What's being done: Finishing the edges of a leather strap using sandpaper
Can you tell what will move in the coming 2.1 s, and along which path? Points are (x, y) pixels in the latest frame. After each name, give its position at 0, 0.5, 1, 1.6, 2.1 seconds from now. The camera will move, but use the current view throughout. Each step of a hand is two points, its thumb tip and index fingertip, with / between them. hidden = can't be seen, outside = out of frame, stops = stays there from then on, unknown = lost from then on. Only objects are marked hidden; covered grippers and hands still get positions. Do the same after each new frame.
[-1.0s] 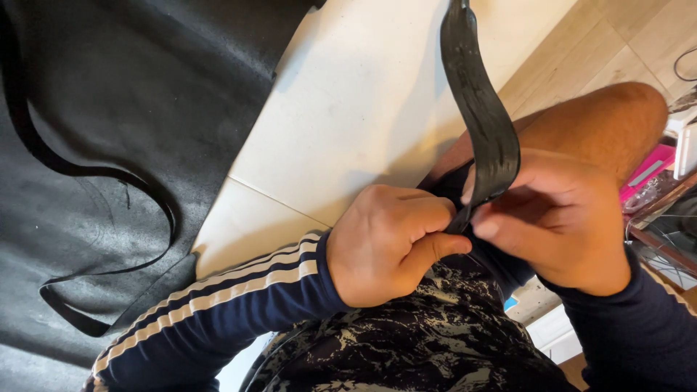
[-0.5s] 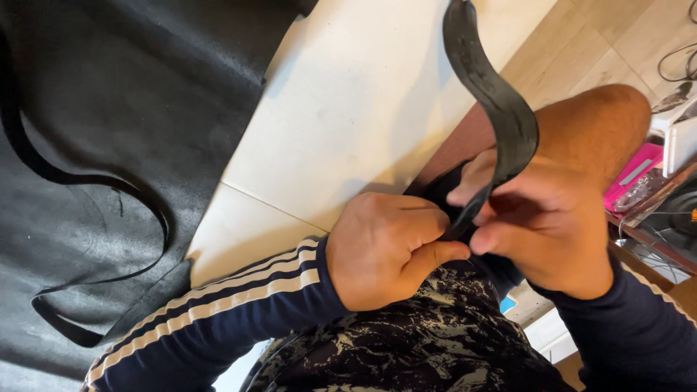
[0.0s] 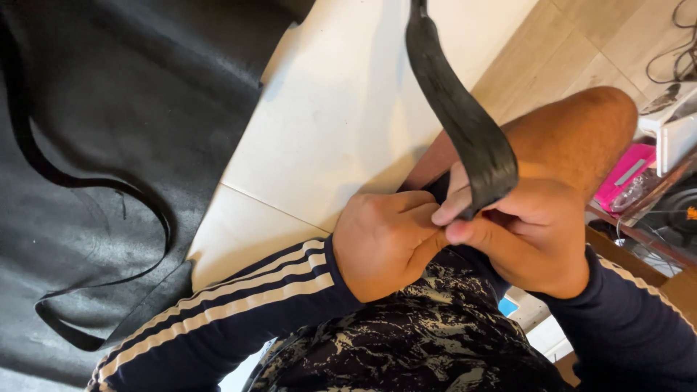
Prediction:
black leather strap with widened section: (457, 111) (451, 99) (438, 104) (393, 100) (438, 99)
left hand: (453, 226)/(439, 232) (437, 210)/(456, 177) (434, 204)/(456, 163) (431, 199)/(398, 76) (441, 105)/outside
right hand: (448, 228)/(438, 219) (452, 214)/(433, 191) (448, 205)/(445, 226) (448, 191)/(430, 148) (499, 217)/(474, 195)

